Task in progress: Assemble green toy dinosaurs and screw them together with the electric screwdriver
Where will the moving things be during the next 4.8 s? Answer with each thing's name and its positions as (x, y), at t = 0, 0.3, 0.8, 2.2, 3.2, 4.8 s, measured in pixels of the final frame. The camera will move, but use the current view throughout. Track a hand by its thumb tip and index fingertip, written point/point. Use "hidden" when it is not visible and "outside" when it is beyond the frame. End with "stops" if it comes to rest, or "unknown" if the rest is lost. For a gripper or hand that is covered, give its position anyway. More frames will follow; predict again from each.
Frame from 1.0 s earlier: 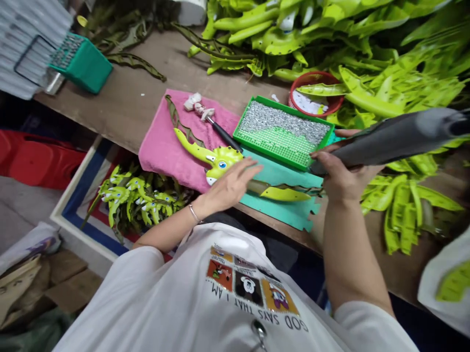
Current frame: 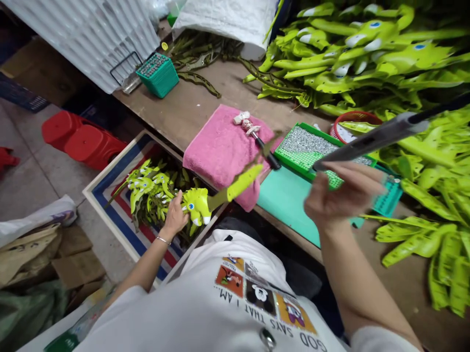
assembled green dinosaur toy bow: (197, 205) (211, 193) (214, 194) (209, 195) (204, 184) (270, 161)
gray electric screwdriver: (371, 143) (356, 145) stops
cloth-wrapped hammer: (256, 138) (254, 134) (255, 143) (272, 143) (268, 150) (274, 158)
left hand: (187, 208)/(182, 190) (205, 208)/(202, 188) (205, 207)/(207, 190) (195, 209)/(202, 189) (191, 195)/(189, 190) (289, 187)/(272, 185)
right hand: (297, 167)/(304, 156) (258, 143)/(257, 140) (257, 160)/(253, 142) (267, 167)/(269, 147) (276, 173)/(270, 170) (350, 130)/(361, 135)

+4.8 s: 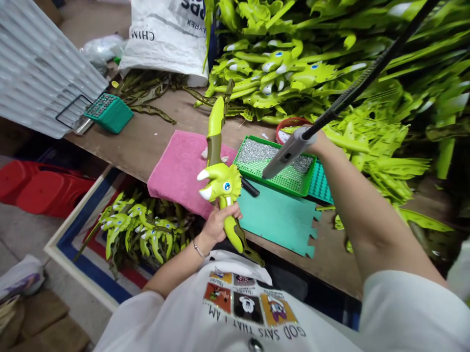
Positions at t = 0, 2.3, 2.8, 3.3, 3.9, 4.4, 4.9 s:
assembled green dinosaur toy bow: (222, 184) (129, 210) (119, 231) (110, 222) hidden hidden hidden
green dinosaur half shell with brown limb: (233, 113) (233, 113) hidden hidden (232, 108) (222, 111) (227, 120)
left hand: (240, 206)/(230, 205) (165, 235)/(159, 224) (121, 233)/(124, 232) (104, 226)/(91, 222) (230, 110)/(237, 111) (228, 111)/(232, 106) (229, 114)/(225, 111)
right hand: (289, 138)/(296, 141) (224, 221)/(227, 207) (226, 221)/(229, 217) (225, 218)/(225, 217) (255, 228)/(251, 228) (277, 230)/(272, 231) (276, 227)/(270, 227)

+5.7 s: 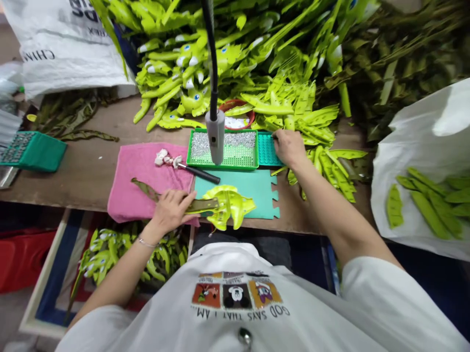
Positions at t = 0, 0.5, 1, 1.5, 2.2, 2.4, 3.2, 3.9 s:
green dinosaur half shell with brown limb: (219, 205) (233, 203) (239, 199) (239, 197) (233, 198) stops
empty teal grid tray: (269, 150) (269, 150) (269, 150) (269, 150) (269, 150) (269, 150) (282, 141) (187, 187)
small flashing LED module: hidden (245, 209) hidden hidden (235, 225) stops
left hand: (197, 211)/(195, 192) (224, 212)/(218, 195) (223, 206)/(219, 191) (224, 206)/(220, 190) (225, 207)/(220, 191) (222, 208)/(218, 190) (216, 207)/(216, 195) (182, 212)/(185, 193)
right hand: (277, 138)/(270, 137) (248, 206)/(250, 202) (274, 155)/(268, 153) (263, 154)/(268, 149) (249, 202)/(253, 196) (275, 167)/(275, 166) (303, 149)/(306, 149) (224, 224)/(210, 233)

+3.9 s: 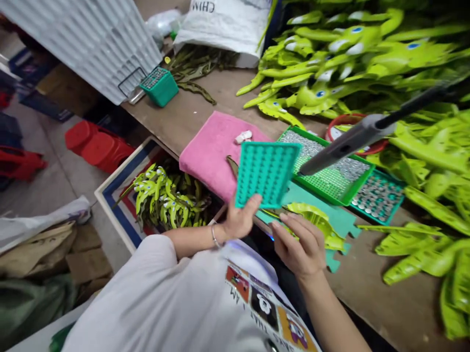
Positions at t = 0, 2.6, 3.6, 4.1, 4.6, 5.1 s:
small flashing LED module: (272, 237) hidden hidden hidden (283, 231) (296, 233)
right hand: (279, 231)/(269, 230) (337, 220)/(335, 214) (297, 227)/(287, 220) (296, 228)/(289, 219) (297, 231)/(298, 224) (297, 230)/(305, 224)

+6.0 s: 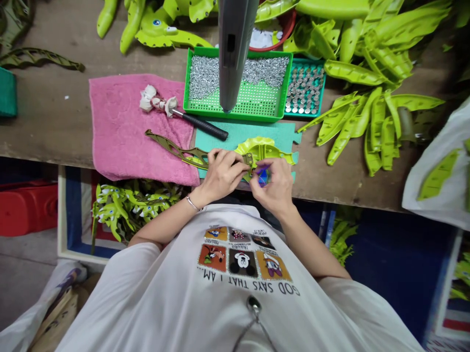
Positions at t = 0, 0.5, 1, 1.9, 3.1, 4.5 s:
left hand: (244, 169)/(247, 170) (240, 176)/(247, 176) (236, 182)/(252, 180) (238, 186)/(255, 177) (244, 192)/(258, 177) (246, 192)/(258, 175)
right hand: (255, 175)/(256, 166) (255, 175)/(255, 166) (263, 186)/(256, 185) (267, 182)/(268, 181) (265, 175)/(274, 176) (265, 172)/(273, 176)

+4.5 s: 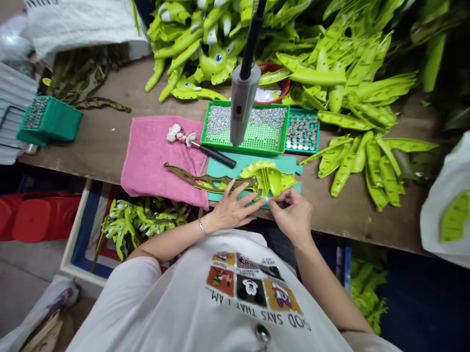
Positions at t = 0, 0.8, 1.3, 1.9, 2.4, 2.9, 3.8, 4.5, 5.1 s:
green dinosaur half shell with brown limb: (256, 181) (255, 182) (255, 184) (256, 184) (253, 179) (259, 178) (185, 170) stops
green dinosaur face half shell: (192, 91) (192, 91) (187, 90) (198, 81) (373, 27) (316, 109) (267, 179) stops
left hand: (253, 218)/(264, 202) (260, 221)/(264, 202) (262, 221)/(263, 201) (261, 222)/(262, 201) (258, 219)/(263, 200) (252, 195)/(274, 177) (228, 194)/(225, 177) (240, 194)/(236, 176) (245, 188)/(240, 177)
right hand: (270, 199)/(278, 203) (238, 77)/(235, 76) (198, 95)/(201, 92) (219, 76)/(216, 81) (312, 127)/(319, 120) unknown

